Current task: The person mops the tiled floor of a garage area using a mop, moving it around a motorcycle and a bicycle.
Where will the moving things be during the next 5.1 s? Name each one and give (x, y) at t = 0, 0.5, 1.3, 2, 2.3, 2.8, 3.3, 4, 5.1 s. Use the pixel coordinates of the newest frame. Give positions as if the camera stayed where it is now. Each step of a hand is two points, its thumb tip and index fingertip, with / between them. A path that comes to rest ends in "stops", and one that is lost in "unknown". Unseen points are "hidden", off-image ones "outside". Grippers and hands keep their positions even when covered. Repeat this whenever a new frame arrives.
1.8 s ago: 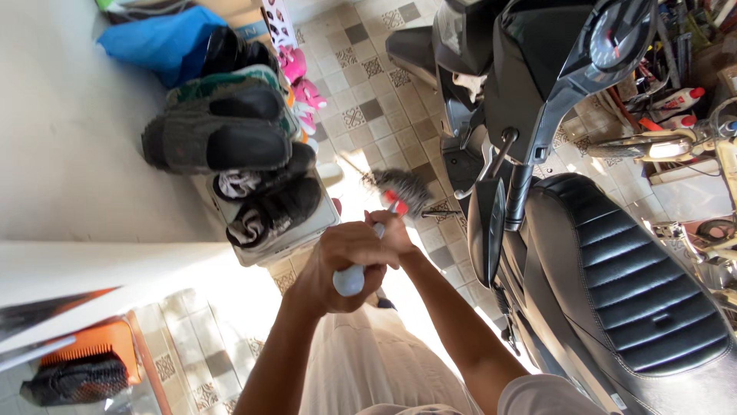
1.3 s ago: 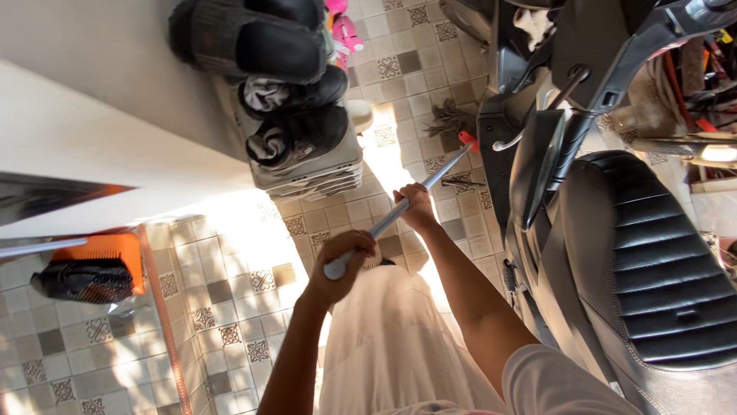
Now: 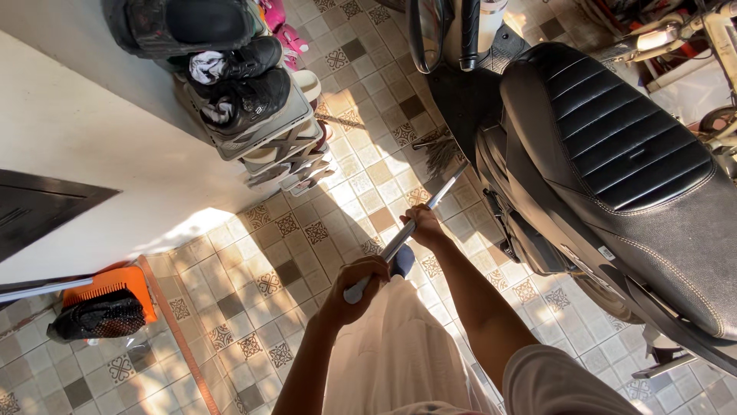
string mop with silver handle and red clamp: (432, 204) (365, 254) (464, 228) (424, 315) (471, 302) (475, 315) outside (556, 393) outside
left hand: (379, 280)/(383, 280) (334, 272)/(337, 275) (412, 291)/(423, 290) (466, 343)/(473, 344) (468, 396)/(480, 395) outside outside outside outside
right hand: (402, 217)/(409, 223) (317, 256)/(321, 247) (421, 232)/(431, 239) (362, 316)/(356, 307) (413, 307)/(414, 304) (430, 309)/(438, 313) (365, 413)/(359, 401) (490, 365)/(500, 370) outside/(553, 412)

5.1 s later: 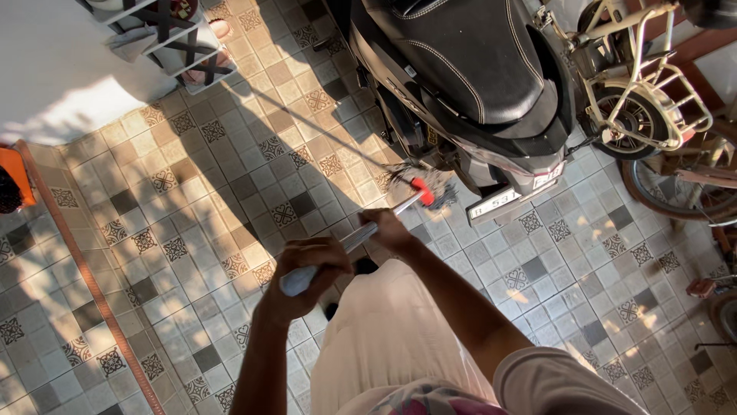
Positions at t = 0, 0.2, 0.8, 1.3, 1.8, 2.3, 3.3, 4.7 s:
string mop with silver handle and red clamp: (396, 211) (413, 226) (332, 360) (447, 325) (454, 321) (480, 388) (659, 286) outside
left hand: (341, 272)/(346, 271) (356, 302)/(359, 303) outside outside outside outside outside outside
right hand: (363, 227)/(364, 225) (379, 240)/(387, 241) (282, 358)/(282, 352) (397, 318)/(400, 313) (404, 317)/(403, 315) (413, 380)/(403, 365) (567, 266)/(567, 263) outside

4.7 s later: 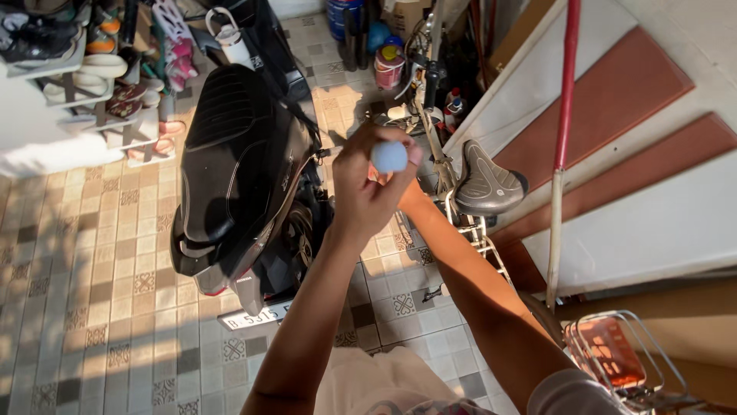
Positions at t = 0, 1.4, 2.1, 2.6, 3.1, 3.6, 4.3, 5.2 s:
string mop with silver handle and red clamp: (386, 165) (348, 77) (331, 35) (327, 27) (322, 24) (323, 11) outside outside
left hand: (419, 151)/(405, 146) (367, 92)/(373, 82) (348, 47)/(351, 36) (341, 38)/(344, 31) (334, 33)/(337, 27) (334, 14)/(337, 7) outside outside
right hand: (365, 164)/(366, 142) (351, 106)/(349, 101) (332, 60)/(333, 59) (328, 53)/(328, 52) (323, 49)/(324, 48) (325, 39)/(325, 37) (318, 30)/(318, 25) (316, 8)/(314, 6)

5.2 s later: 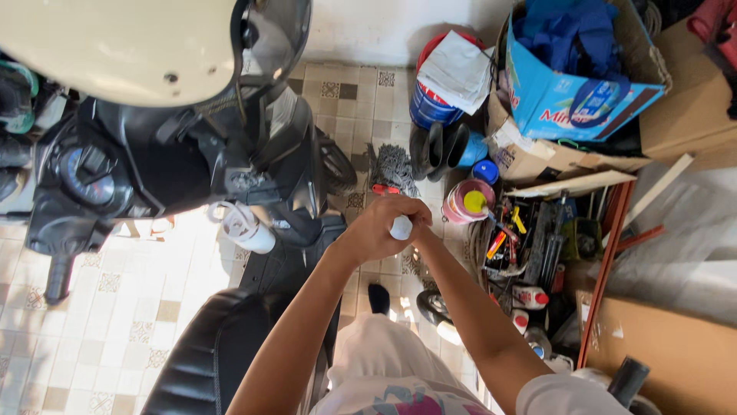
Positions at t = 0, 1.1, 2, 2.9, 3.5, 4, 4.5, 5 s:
string mop with silver handle and red clamp: (394, 198) (398, 42) outside outside outside outside outside outside
left hand: (419, 228)/(425, 221) (424, 74)/(435, 63) outside outside outside outside outside outside
right hand: (380, 216)/(379, 208) (390, 79)/(398, 69) (353, 16)/(362, 21) outside outside outside outside outside

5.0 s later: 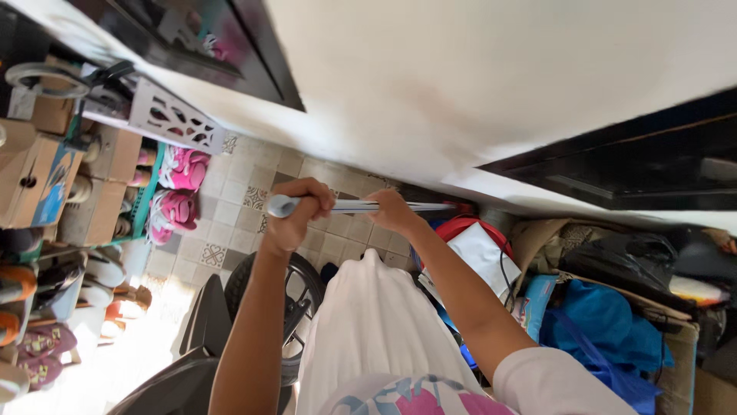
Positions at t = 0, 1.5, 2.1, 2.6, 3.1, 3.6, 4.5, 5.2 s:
string mop with silver handle and red clamp: (397, 206) (218, 195) (307, 247) (205, 275) (240, 299) (254, 309) (324, 267) (367, 305)
left hand: (314, 203)/(324, 206) (244, 236)/(252, 228) (228, 233)/(242, 235) (221, 328)/(225, 316) (148, 303)/(163, 293) (135, 347)/(154, 335) (299, 315)/(312, 309) (330, 370)/(339, 367)
right hand: (368, 210)/(369, 209) (241, 211)/(233, 194) (297, 239)/(313, 243) (211, 271)/(213, 263) (232, 279)/(221, 271) (241, 302)/(241, 295) (320, 252)/(317, 241) (338, 277)/(341, 269)

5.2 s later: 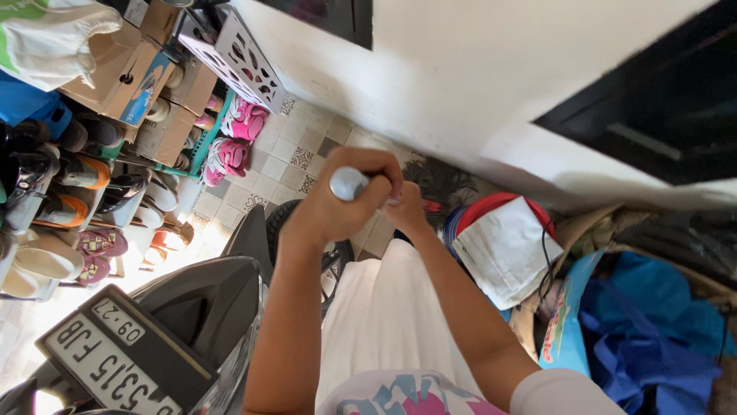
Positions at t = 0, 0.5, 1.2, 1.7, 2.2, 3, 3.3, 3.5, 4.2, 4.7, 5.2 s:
string mop with silver handle and red clamp: (409, 201) (440, 268) (443, 336) (385, 379) (361, 358) outside outside outside outside outside outside
left hand: (380, 188)/(387, 194) (489, 319)/(491, 311) (444, 409)/(452, 412) outside outside outside outside outside outside outside outside
right hand: (378, 201)/(382, 194) (382, 238)/(389, 223) (392, 299)/(396, 282) (349, 325)/(356, 306) (348, 324)/(360, 321) outside (354, 395)/(363, 413) outside outside outside outside

